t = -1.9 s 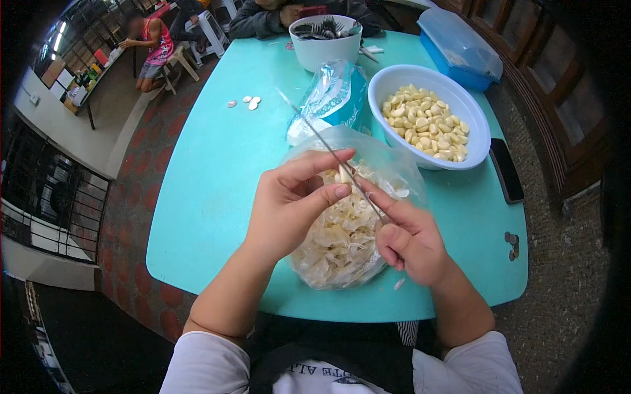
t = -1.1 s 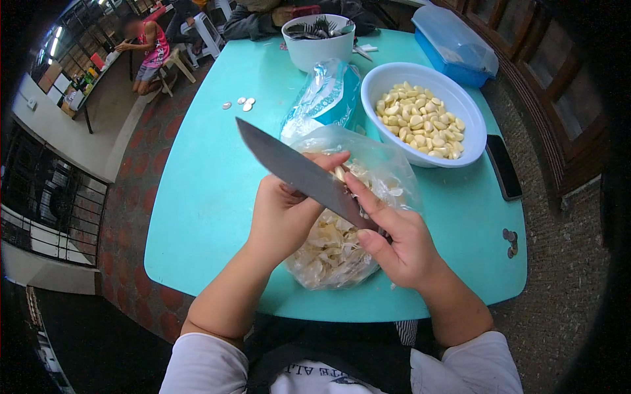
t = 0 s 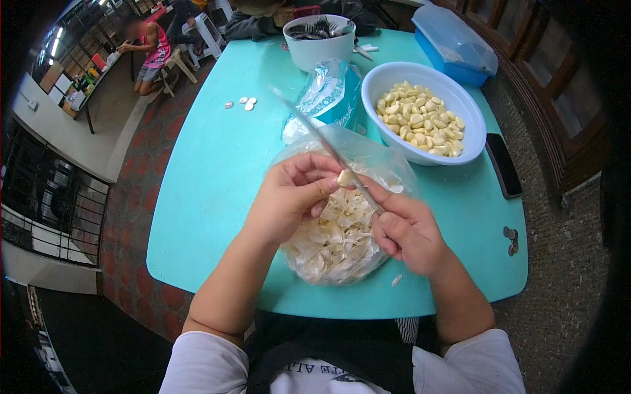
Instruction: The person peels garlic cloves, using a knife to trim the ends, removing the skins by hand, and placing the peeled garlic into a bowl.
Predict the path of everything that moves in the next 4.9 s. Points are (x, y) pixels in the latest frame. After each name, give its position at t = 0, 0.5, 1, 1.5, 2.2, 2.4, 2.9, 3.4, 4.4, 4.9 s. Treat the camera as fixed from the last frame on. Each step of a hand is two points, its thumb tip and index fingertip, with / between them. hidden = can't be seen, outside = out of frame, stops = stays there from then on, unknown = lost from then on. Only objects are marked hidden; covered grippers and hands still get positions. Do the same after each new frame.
large kitchen knife: (337, 160) (339, 156) (370, 138) (320, 192) (323, 188) (332, 170) (375, 146) (328, 182) (334, 177) (342, 162)
left hand: (338, 182)/(340, 163) (337, 186)/(343, 168) (336, 180)/(338, 167) (342, 179)/(345, 173) (346, 198)/(336, 172) (349, 197)/(347, 182) (339, 180)/(346, 169) (340, 190)/(346, 183) stops
right hand: (382, 217)/(356, 187) (387, 219)/(360, 182) (395, 197)/(375, 162) (354, 237)/(360, 169) (354, 228)/(358, 167) (360, 223)/(361, 167) (390, 197)/(370, 175) (366, 236)/(365, 171) (367, 236)/(361, 179) (374, 222)/(368, 173)

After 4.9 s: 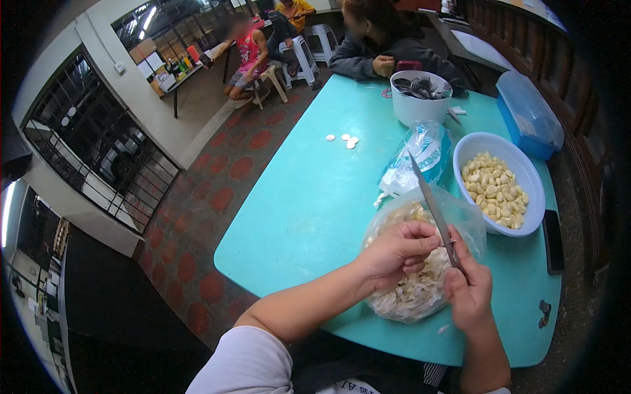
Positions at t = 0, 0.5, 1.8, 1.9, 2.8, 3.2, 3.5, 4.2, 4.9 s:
large kitchen knife: (438, 219) (476, 216) (476, 222) (473, 223) (475, 220) (474, 220) (472, 219) (503, 212) (535, 203)
garlic clove: (437, 237) hidden (441, 253) (442, 253) hidden hidden hidden hidden hidden
left hand: (434, 240)/(437, 238) (436, 249)/(455, 213) (437, 258)/(455, 237) (438, 257)/(456, 237) (430, 258)/(443, 234) (419, 253)/(438, 232) (426, 252)/(430, 241) (448, 265)/(438, 250) (494, 172)/(494, 164)
right hand: (451, 270)/(454, 231) (493, 243)/(458, 232) (497, 244)/(451, 242) (495, 244)/(449, 244) (495, 242)/(457, 232) (494, 244)/(461, 228) (493, 246)/(460, 228) (484, 252)/(525, 202) (526, 238)/(557, 203)

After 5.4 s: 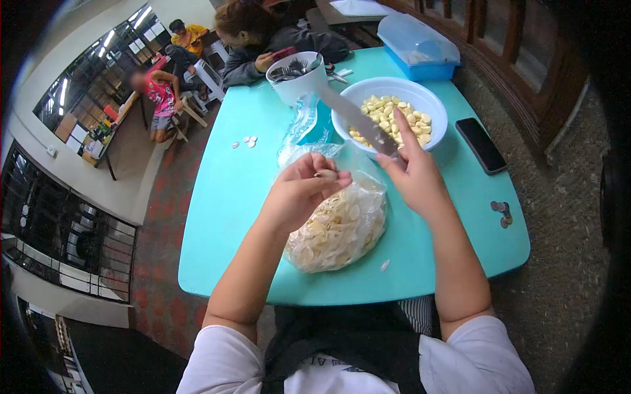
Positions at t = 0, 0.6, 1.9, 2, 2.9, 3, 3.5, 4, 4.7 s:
large kitchen knife: (369, 129) (296, 199) (303, 162) (305, 160) (295, 172) (287, 198) (289, 195) (293, 193) (302, 170)
garlic clove: (326, 175) (318, 184) (307, 194) (305, 192) (308, 192) (316, 188) (317, 188) (309, 190) (298, 193)
left hand: (330, 181)/(320, 171) (307, 188)/(303, 184) (306, 204)/(298, 188) (306, 199)/(300, 177) (307, 192)/(310, 181) (304, 193)/(307, 183) (304, 194)/(304, 185) (302, 195)/(306, 183) (296, 196)/(297, 182)
right hand: (383, 161)/(398, 113) (324, 221)/(319, 172) (333, 199)/(316, 186) (337, 196)/(318, 184) (324, 206)/(327, 166) (322, 223)/(324, 175) (320, 221)/(319, 176) (319, 221)/(316, 182) (328, 208)/(319, 190)

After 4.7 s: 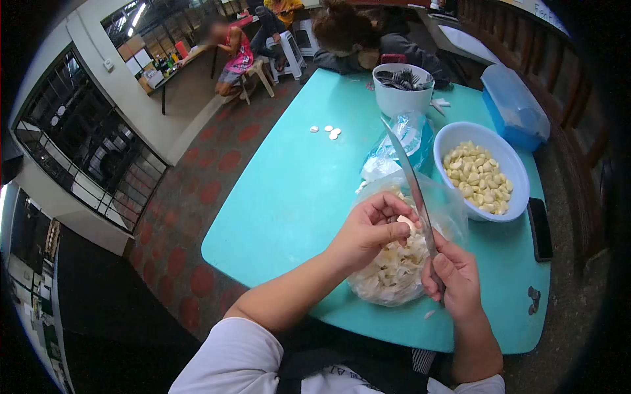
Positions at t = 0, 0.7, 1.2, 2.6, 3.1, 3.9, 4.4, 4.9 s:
large kitchen knife: (419, 202) (435, 204) (458, 198) (448, 206) (496, 184) (553, 204) (559, 198) (547, 177)
left hand: (404, 227)/(407, 211) (405, 225)/(408, 210) (409, 233)/(415, 216) (418, 244)/(414, 217) (403, 223)/(407, 211) (490, 164)/(498, 150) (427, 267)/(441, 260) (421, 253)/(417, 243)
right hand: (436, 255)/(423, 228) (455, 244)/(423, 231) (475, 231)/(440, 216) (475, 227)/(436, 242) (506, 217)/(503, 185) (552, 222)/(565, 192) (562, 210)/(566, 187) (540, 221)/(562, 198)

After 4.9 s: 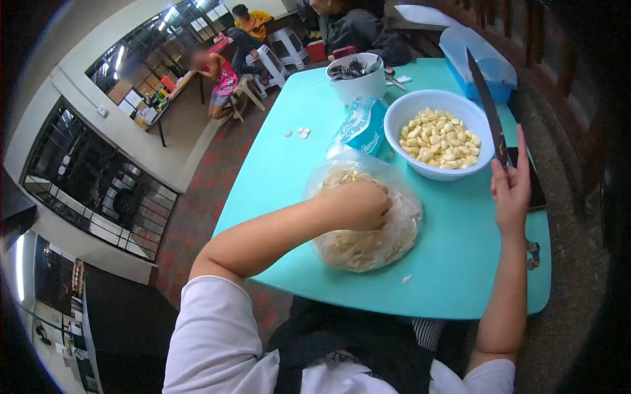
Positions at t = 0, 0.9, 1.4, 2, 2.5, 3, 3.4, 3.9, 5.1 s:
large kitchen knife: (491, 113) (498, 127) (494, 131) (493, 130) (487, 132) (482, 134) (482, 135) (479, 135) (474, 140)
clear plastic bag of garlic and skins: (366, 215) (361, 222) (349, 219) stops
left hand: (377, 220)/(375, 212) (352, 231)/(363, 217) (345, 227)/(352, 217) (344, 210)/(361, 187) (349, 176)/(351, 175) (347, 189)/(356, 180) (341, 169)/(356, 178) (337, 191)/(351, 183) (349, 209)/(356, 186)
right hand: (495, 160)/(519, 130) (501, 160)/(520, 132) (499, 161)/(516, 133) (497, 162)/(516, 133) (494, 163)/(512, 132) (490, 164)/(508, 133) (490, 165)/(506, 134) (488, 168)/(502, 137) (484, 171)/(498, 137)

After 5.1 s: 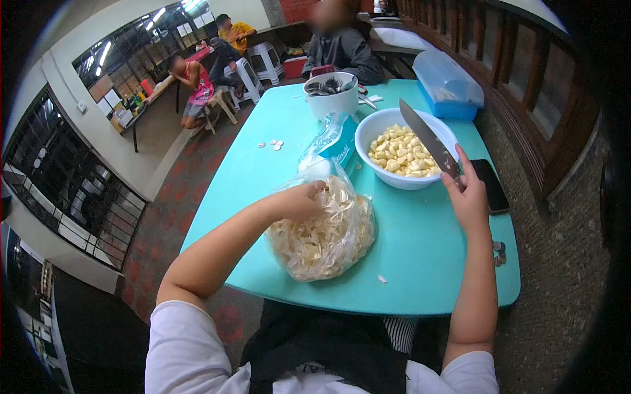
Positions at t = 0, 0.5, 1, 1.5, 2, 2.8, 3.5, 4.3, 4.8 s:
large kitchen knife: (437, 150) (437, 151) (425, 159) (401, 166) (348, 163) (400, 144) (322, 143) (324, 160) (337, 153)
clear plastic bag of garlic and skins: (321, 227) (322, 227) (322, 225) (320, 226) (310, 224) (317, 219) (308, 218) (297, 217) (299, 218)
left hand: (321, 212)/(327, 192) (319, 203)/(328, 186) (316, 206)/(330, 196) (322, 202)/(330, 178) (304, 204)/(310, 179) (318, 207)/(315, 205) (311, 212)/(323, 197) (314, 198)/(315, 184) (310, 199)/(311, 183)
right hand: (446, 175)/(460, 146) (446, 176)/(459, 149) (436, 191)/(450, 150) (418, 206)/(422, 160) (341, 209)/(362, 161) (386, 166)/(405, 147) (312, 210)/(321, 173) (315, 226)/(325, 184) (326, 215)/(333, 178)

